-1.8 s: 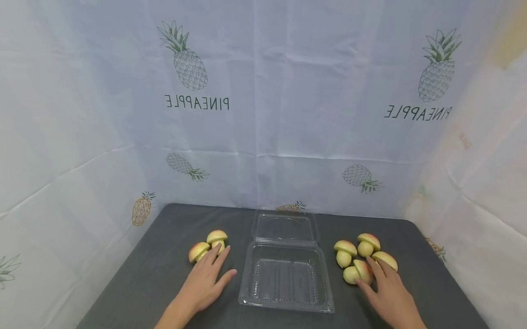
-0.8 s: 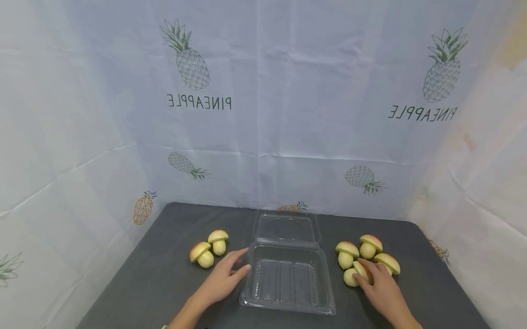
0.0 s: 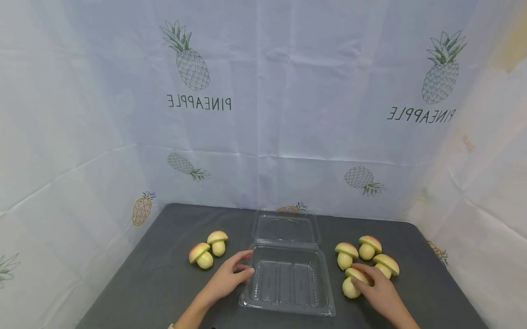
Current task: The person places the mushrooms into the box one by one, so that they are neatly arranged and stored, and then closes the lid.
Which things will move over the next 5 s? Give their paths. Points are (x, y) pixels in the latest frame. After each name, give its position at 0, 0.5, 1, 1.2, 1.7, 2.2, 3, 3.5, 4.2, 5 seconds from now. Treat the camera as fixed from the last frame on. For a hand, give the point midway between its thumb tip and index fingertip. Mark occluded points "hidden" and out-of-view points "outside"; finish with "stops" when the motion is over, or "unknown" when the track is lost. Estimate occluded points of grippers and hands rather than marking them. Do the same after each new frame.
yellow toy mushroom with red-tinted cap: (354, 282) (349, 278) (343, 269) (337, 266) (320, 258) (303, 255) (279, 261) (273, 263) (266, 266) (266, 266)
right hand: (352, 274) (348, 269) (342, 262) (335, 258) (318, 252) (301, 249) (275, 256) (269, 260) (264, 263) (277, 262)

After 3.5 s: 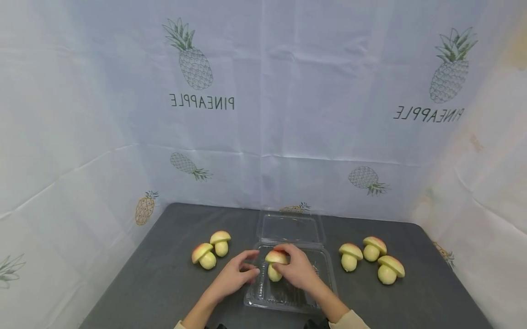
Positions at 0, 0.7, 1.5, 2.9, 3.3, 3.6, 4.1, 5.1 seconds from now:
right hand: (272, 261) (268, 264) (281, 264) (336, 255) (351, 249) (354, 246) (353, 249) (345, 250)

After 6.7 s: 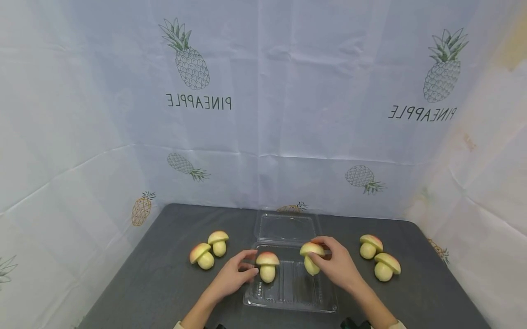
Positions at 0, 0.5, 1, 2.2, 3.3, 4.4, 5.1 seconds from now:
yellow toy mushroom with red-tinted cap: (312, 257) (300, 260) (295, 264) (290, 266) stops
right hand: (309, 252) (295, 257) (290, 260) (296, 261) (330, 261) (378, 256) (388, 258)

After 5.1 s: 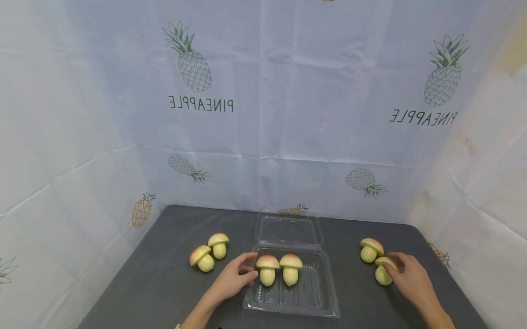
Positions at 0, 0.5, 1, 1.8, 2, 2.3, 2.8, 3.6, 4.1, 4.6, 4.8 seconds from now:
yellow toy mushroom with red-tinted cap: (385, 271) (386, 270) (379, 272) (355, 269) (350, 268) (343, 266) (329, 264) (316, 264) (313, 265) (311, 265) (309, 266)
right hand: (388, 261) (389, 260) (381, 262) (356, 260) (351, 259) (342, 257) (328, 256) (312, 258) (308, 261) (307, 263) (307, 266)

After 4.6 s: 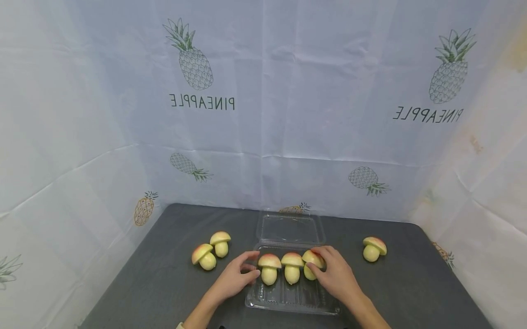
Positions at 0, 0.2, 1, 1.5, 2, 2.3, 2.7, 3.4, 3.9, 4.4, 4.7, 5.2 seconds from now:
yellow toy mushroom with red-tinted cap: (374, 249) (374, 249) (374, 249) (374, 249) (374, 249) (374, 249) (374, 249) (373, 249) (369, 252) (359, 253) (353, 254) (346, 255)
right hand: (309, 262) (309, 265) (320, 263) (338, 254) (359, 247) (368, 243) (375, 239) (377, 243) (374, 244) (363, 245) (356, 246) (348, 246)

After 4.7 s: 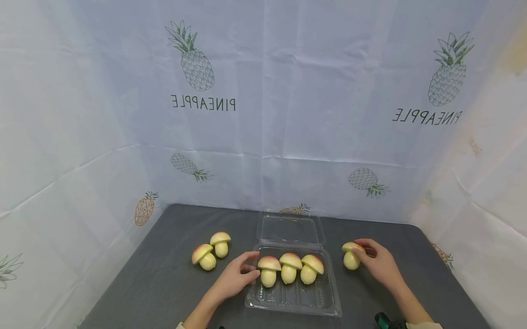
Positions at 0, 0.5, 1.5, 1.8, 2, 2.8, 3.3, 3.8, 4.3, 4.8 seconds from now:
yellow toy mushroom with red-tinted cap: (352, 255) (346, 255) (330, 270) (326, 278) (322, 283) (317, 288) (317, 290) stops
right hand: (356, 247) (348, 247) (330, 263) (325, 271) (321, 277) (312, 285) (312, 288) (315, 290) (322, 282) (330, 270)

